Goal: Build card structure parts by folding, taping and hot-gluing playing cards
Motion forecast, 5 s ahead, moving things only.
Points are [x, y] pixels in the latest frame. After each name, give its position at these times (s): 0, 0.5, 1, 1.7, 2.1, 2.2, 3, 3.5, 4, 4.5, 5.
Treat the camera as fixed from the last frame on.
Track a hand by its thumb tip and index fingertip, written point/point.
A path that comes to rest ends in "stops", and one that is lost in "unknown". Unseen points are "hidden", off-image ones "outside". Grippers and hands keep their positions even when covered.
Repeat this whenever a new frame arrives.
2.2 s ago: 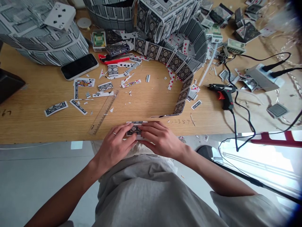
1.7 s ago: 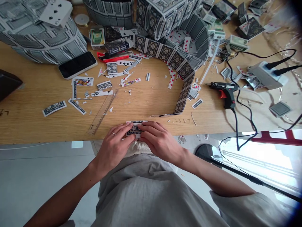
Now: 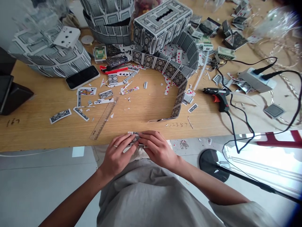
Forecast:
folded playing card unit: [136, 139] [135, 133] stops
left hand: [132, 145]/[139, 143] [131, 129]/[129, 129] [132, 139]/[135, 130] [132, 143]/[134, 139] [134, 145]/[135, 138] [133, 145]/[136, 138] [132, 145]/[136, 138] [132, 144]/[136, 138] [132, 142]/[137, 138] [134, 136]/[134, 135] [133, 136]/[132, 139]
right hand: [143, 145]/[137, 142] [137, 128]/[133, 123] [136, 141]/[132, 140] [141, 145]/[138, 143] [142, 136]/[133, 133] [142, 136]/[134, 133] [142, 137]/[132, 130] [144, 142]/[137, 141] [140, 143]/[138, 144] [139, 134]/[135, 131] [139, 129]/[136, 129]

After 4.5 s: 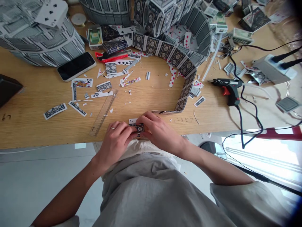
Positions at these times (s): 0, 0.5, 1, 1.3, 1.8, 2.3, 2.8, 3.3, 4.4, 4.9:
folded playing card unit: [138, 128] [137, 128] [138, 128] [137, 127] [137, 128] [137, 128] [137, 129] [138, 131] [136, 133] [139, 83]
left hand: [136, 133]/[136, 132] [135, 133]/[134, 136] [135, 133]/[136, 133] [136, 138]/[142, 136] [139, 133]/[138, 131] [138, 132]/[137, 131] [131, 120]/[133, 124] [131, 125]/[133, 128] [133, 137]/[137, 130] [139, 99]/[144, 56]
right hand: [141, 130]/[137, 127] [141, 125]/[137, 125] [143, 124]/[138, 120] [143, 125]/[139, 121] [143, 126]/[138, 120] [142, 119]/[139, 119] [144, 122]/[139, 122] [145, 124]/[140, 127] [139, 139]/[135, 135] [128, 86]/[135, 64]

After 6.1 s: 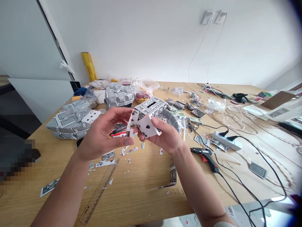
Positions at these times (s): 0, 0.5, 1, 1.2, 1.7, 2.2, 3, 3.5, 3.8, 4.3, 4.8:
left hand: [134, 142]/[133, 111] [136, 143]/[137, 115] [139, 145]/[142, 117] [138, 147]/[143, 119] [144, 152]/[147, 118] [137, 125]/[139, 120] [137, 124]/[138, 117] [141, 127]/[140, 125] [139, 128]/[138, 132] [137, 128]/[137, 130] [136, 129]/[134, 135]
right hand: [152, 118]/[139, 123] [147, 124]/[143, 127] [146, 125]/[147, 128] [145, 126]/[146, 129] [146, 120]/[153, 127] [147, 123]/[146, 116] [145, 121]/[145, 111] [141, 125]/[147, 116] [139, 125]/[147, 117] [138, 125]/[146, 120] [136, 128]/[138, 118]

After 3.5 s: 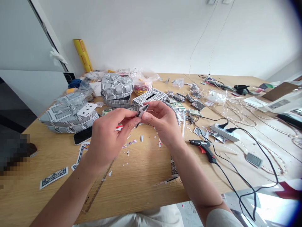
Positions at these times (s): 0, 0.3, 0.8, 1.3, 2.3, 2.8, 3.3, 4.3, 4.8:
folded playing card unit: [141, 113] [140, 114] [138, 117] [136, 118] [138, 116] [139, 117] [139, 119] [141, 120] [141, 118]
left hand: [139, 119]/[138, 117] [137, 120]/[135, 124] [134, 120]/[135, 122] [134, 121]/[131, 128] [135, 121]/[133, 118] [135, 121]/[134, 125] [134, 117]/[131, 126] [135, 122]/[136, 121] [139, 121]/[133, 122]
right hand: [138, 116]/[145, 107] [137, 117]/[145, 109] [134, 117]/[144, 111] [133, 119]/[136, 110] [135, 116]/[136, 108] [136, 116]/[141, 111] [135, 119]/[138, 112] [138, 117]/[138, 114] [145, 109]/[145, 113]

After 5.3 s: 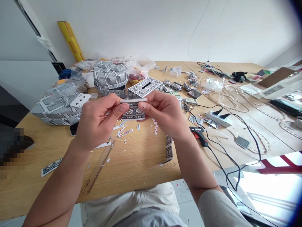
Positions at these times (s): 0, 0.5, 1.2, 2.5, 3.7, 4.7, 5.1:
folded playing card unit: [133, 109] [151, 139] [131, 163] [129, 161] [132, 164] [128, 166] [128, 168]
long chain of linked cards: [169, 149] [169, 149] [169, 149] [165, 125] stops
left hand: [129, 104]/[120, 116] [153, 148]/[158, 130] [137, 171]/[130, 158] [133, 164]/[128, 160] [136, 168]/[135, 165] [132, 163]/[133, 166] [133, 164]/[134, 167]
right hand: [137, 103]/[145, 108] [157, 137]/[157, 136] [170, 164]/[164, 153] [155, 163]/[153, 164] [151, 165]/[152, 168] [151, 168]/[150, 170] [152, 168]/[150, 172]

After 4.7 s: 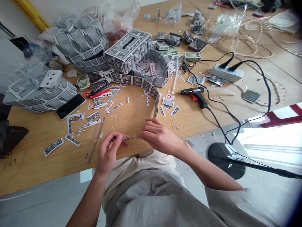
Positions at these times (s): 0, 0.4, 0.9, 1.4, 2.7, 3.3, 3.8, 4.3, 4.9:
folded playing card unit: [120, 139] [119, 141] [121, 140] [128, 140] [140, 133] [140, 133] [140, 133] [145, 138] [147, 137]
single flat playing card: [51, 78] [51, 78] [51, 78] [51, 78] [49, 78] [50, 78] [96, 118] [121, 146] [120, 147]
left hand: [120, 136]/[123, 139] [121, 137]/[124, 139] [124, 136]/[127, 140] [132, 135]/[132, 137] [55, 84]/[52, 82] [47, 81]/[45, 85] [91, 120]/[90, 117] [120, 150]/[121, 147] [123, 148]/[123, 146]

